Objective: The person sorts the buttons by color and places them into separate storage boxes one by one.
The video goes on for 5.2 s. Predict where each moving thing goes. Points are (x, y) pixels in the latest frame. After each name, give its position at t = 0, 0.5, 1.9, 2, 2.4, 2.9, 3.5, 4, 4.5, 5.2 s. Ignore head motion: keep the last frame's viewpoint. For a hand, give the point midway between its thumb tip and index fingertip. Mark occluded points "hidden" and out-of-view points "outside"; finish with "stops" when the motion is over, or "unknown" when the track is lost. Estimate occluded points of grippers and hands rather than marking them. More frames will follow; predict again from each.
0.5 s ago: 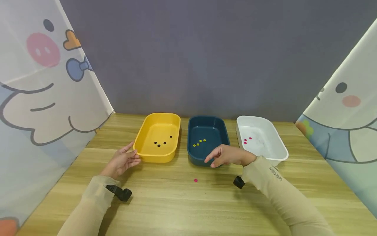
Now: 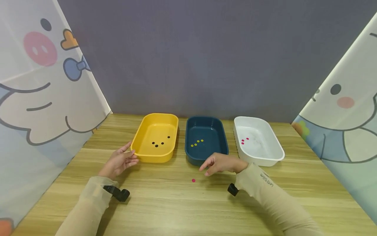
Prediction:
pink button: (193, 180) (193, 180) (193, 180) (193, 180) (193, 181) (194, 181) (195, 180) (197, 181) (212, 171) (249, 152)
right hand: (202, 177) (196, 184) (193, 186) (193, 186) (193, 186) (195, 185) (196, 184) (197, 184) (214, 174) (253, 155)

